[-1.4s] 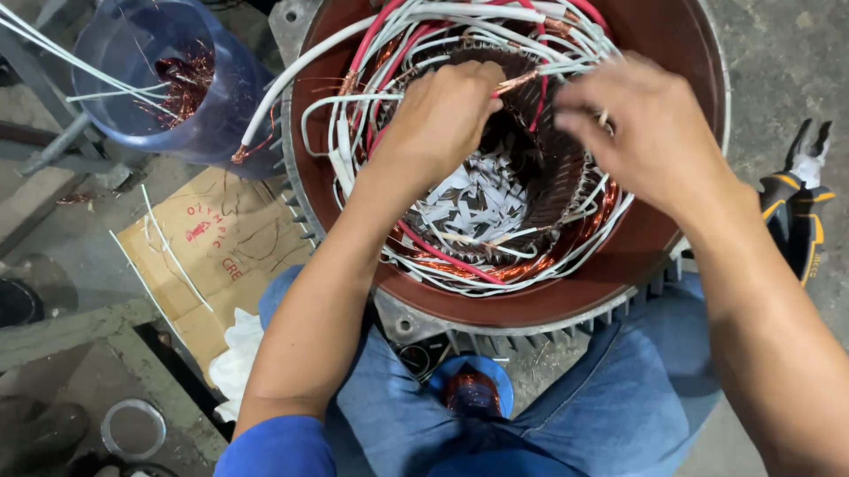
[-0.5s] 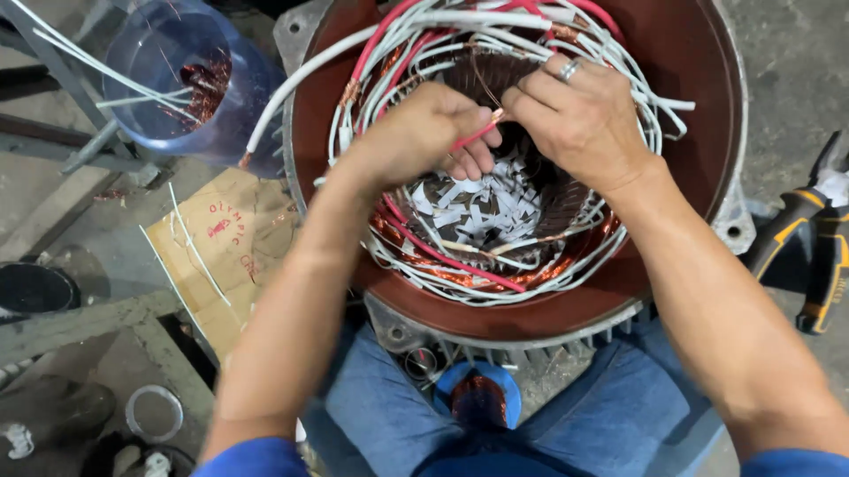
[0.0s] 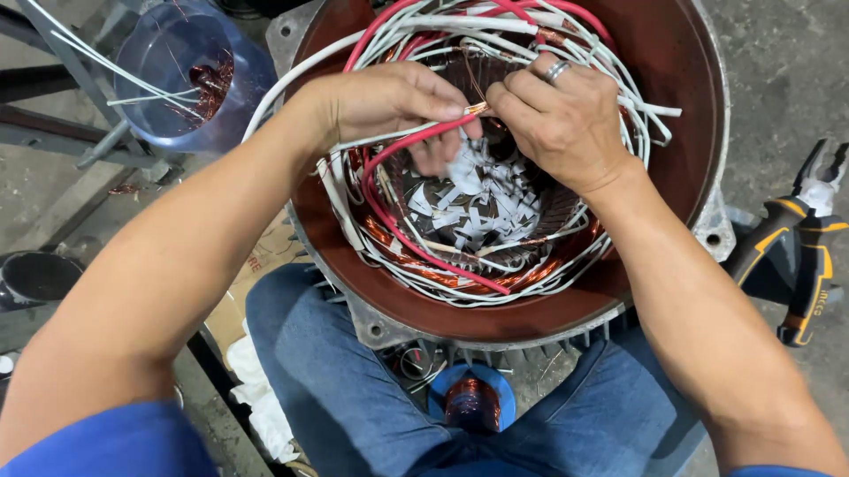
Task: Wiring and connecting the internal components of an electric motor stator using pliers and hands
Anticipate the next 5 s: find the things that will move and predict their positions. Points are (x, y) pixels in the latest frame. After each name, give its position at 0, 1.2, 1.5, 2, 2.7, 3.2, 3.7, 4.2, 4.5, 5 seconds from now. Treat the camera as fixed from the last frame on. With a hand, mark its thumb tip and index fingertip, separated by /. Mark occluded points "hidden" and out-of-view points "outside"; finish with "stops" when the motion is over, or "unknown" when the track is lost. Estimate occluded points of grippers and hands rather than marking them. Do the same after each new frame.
red and white wire bundle with copper splice: (478, 109) (483, 109) (482, 109) (486, 109) (505, 129) (510, 145) (518, 137) (533, 144) (530, 141) (506, 109)
left hand: (464, 115)/(479, 139) (454, 106)/(457, 100) (450, 121)/(464, 98) (474, 108)/(477, 104) (488, 133)/(491, 164) (495, 158)/(509, 140) (497, 142)/(523, 125) (528, 147)/(519, 151) (528, 141)/(509, 165) (500, 116)/(472, 136)
right hand: (504, 82)/(500, 94) (480, 103)/(498, 98) (479, 96)/(496, 97) (475, 103)/(501, 97) (462, 96)/(469, 112) (471, 68)/(497, 50) (571, 128)/(610, 120) (608, 171)/(599, 167) (607, 143)/(603, 137) (712, 244)/(741, 209)

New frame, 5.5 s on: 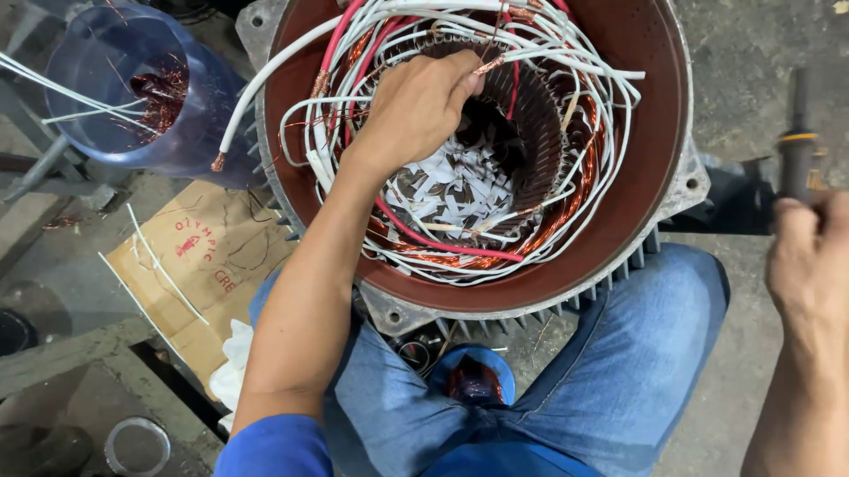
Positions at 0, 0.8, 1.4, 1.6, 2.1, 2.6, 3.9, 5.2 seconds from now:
black and yellow pliers: (796, 156) (510, 115) (504, 110) (501, 114) (505, 114) (501, 110) (733, 190) (733, 190)
red and white wire bundle with copper splice: (490, 65) (474, 49) (474, 49) (474, 48) (477, 49) (472, 44) (481, 66) (481, 80)
left hand: (467, 76)/(471, 94) (455, 67)/(438, 80) (457, 65)/(448, 85) (457, 63)/(453, 86) (462, 64)/(459, 87) (453, 62)/(457, 84) (473, 80)/(478, 63) (473, 89)/(476, 108)
right hand: (794, 199)/(796, 218) (497, 161)/(495, 150) (495, 158)/(499, 147) (489, 153)/(499, 153) (494, 160)/(490, 148) (488, 153)/(522, 164) (720, 190)/(751, 184) (499, 152)/(485, 120)

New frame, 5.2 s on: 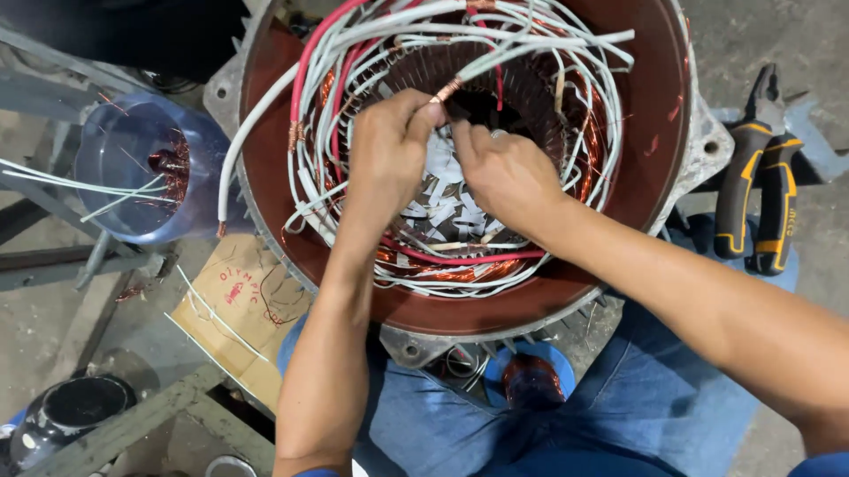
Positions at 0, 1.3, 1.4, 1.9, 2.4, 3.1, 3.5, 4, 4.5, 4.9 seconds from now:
red and white wire bundle with copper splice: (446, 91) (430, 78) (430, 78) (427, 77) (454, 82) (443, 83) (443, 76) (450, 91) (462, 87) (450, 90)
left hand: (434, 109)/(444, 125) (415, 99)/(431, 118) (415, 99)/(431, 118) (415, 93)/(430, 91) (438, 90)/(425, 126) (437, 90)/(442, 117) (439, 79)/(435, 118) (446, 84)/(435, 129) (455, 88)/(444, 120) (453, 96)/(441, 108)
right hand: (486, 157)/(464, 128) (452, 122)/(433, 87) (436, 139)/(420, 117) (483, 141)/(496, 139) (395, 30)/(409, 37) (432, 115)/(416, 104) (458, 139)/(455, 160) (451, 131)/(438, 131) (458, 111)/(454, 126) (463, 110)/(459, 131)

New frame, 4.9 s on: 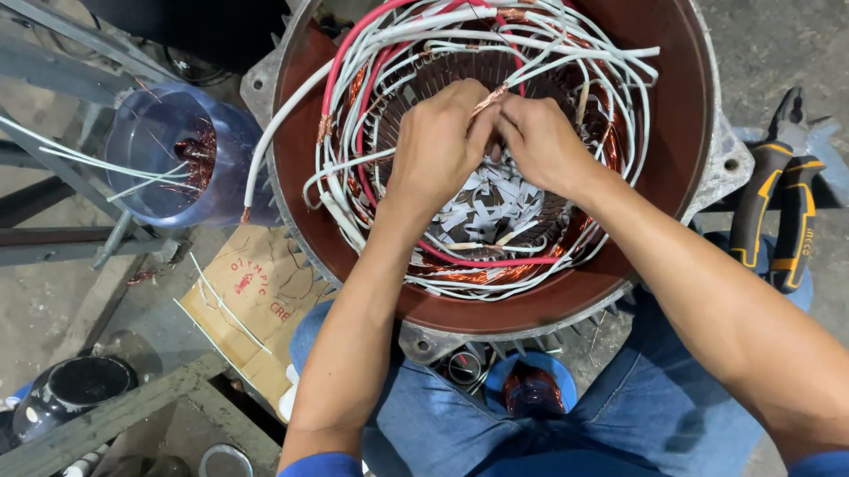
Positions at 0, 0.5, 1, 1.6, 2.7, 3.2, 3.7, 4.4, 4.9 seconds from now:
red and white wire bundle with copper splice: (490, 99) (477, 91) (477, 98) (478, 101) (499, 82) (501, 92) (505, 91) (502, 93) (497, 87)
left hand: (494, 105)/(481, 116) (482, 97)/(477, 94) (487, 102)/(480, 112) (483, 108)/(484, 108) (487, 83)/(479, 99) (504, 104)/(487, 100) (500, 100)/(495, 95) (500, 98)/(496, 83) (491, 94)/(490, 80)
right hand: (498, 119)/(494, 140) (517, 104)/(512, 95) (502, 74)/(491, 76) (500, 81)/(494, 81) (501, 84)/(498, 57) (512, 85)/(507, 79) (520, 88)/(511, 82) (512, 86)/(511, 86) (509, 81)/(503, 78)

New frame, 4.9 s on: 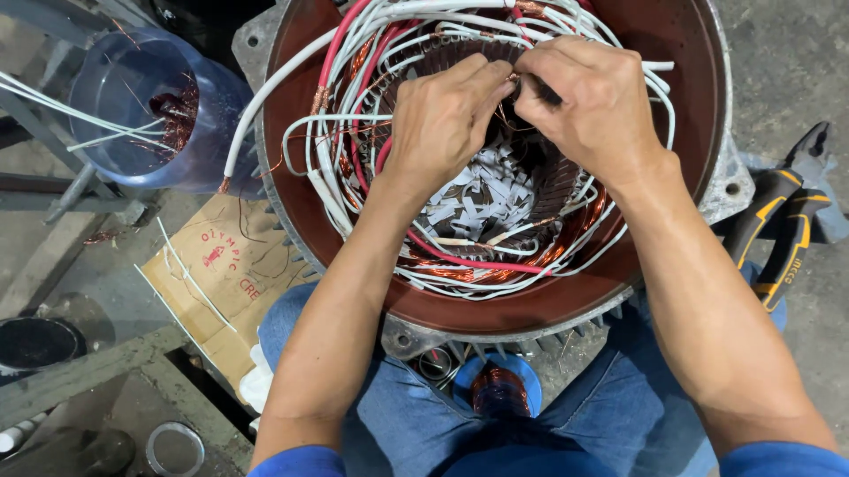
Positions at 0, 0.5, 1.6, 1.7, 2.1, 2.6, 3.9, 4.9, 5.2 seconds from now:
black and yellow pliers: (791, 209) (791, 209) (597, 179) (609, 179) (618, 144) (624, 147) (623, 154) (621, 144) (632, 147)
red and white wire bundle with copper splice: (513, 78) (504, 75) (536, 89) (535, 89) (538, 92) (535, 103) (545, 103) (530, 104) (537, 102)
left hand: (507, 84)/(507, 69) (504, 79)/(506, 65) (529, 92)/(538, 83) (530, 95)/(540, 84) (534, 99)/(540, 86) (540, 107)/(540, 99) (541, 109)/(547, 101) (536, 106)/(537, 99) (532, 105)/(529, 107)

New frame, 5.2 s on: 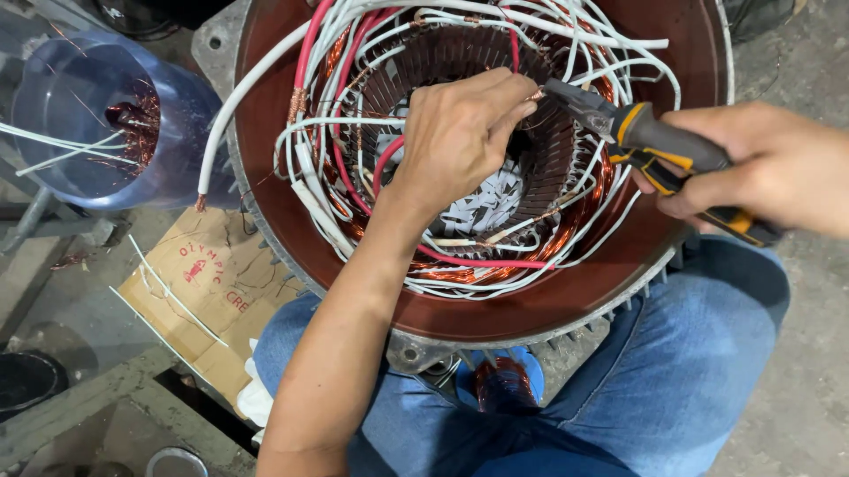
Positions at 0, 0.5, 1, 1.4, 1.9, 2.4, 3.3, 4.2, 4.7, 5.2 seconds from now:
black and yellow pliers: (639, 136) (691, 89) (626, 47) (612, 54) (690, 8) (771, 333) (803, 141) (838, 155) stops
red and white wire bundle with copper splice: (537, 94) (524, 85) (521, 79) (518, 78) (514, 58) (511, 70) (508, 75) (530, 72) (522, 75) (529, 79)
left hand: (533, 98)/(529, 100) (522, 89)/(526, 79) (518, 86)/(522, 65) (514, 82)/(519, 69) (515, 67)/(514, 55) (515, 80)/(518, 59) (514, 80)/(517, 58) (522, 80)/(514, 85) (526, 82)/(517, 85) (522, 87)/(521, 80)
right hand: (669, 209)/(658, 191) (742, 109)/(735, 86) (668, 22)/(662, 30) (670, 49)/(673, 40) (679, 93)/(687, 68) (740, 353)/(769, 360) (778, 174)/(826, 158) (538, 55)/(558, 72) (532, 90)/(522, 70) (541, 82)/(542, 93)

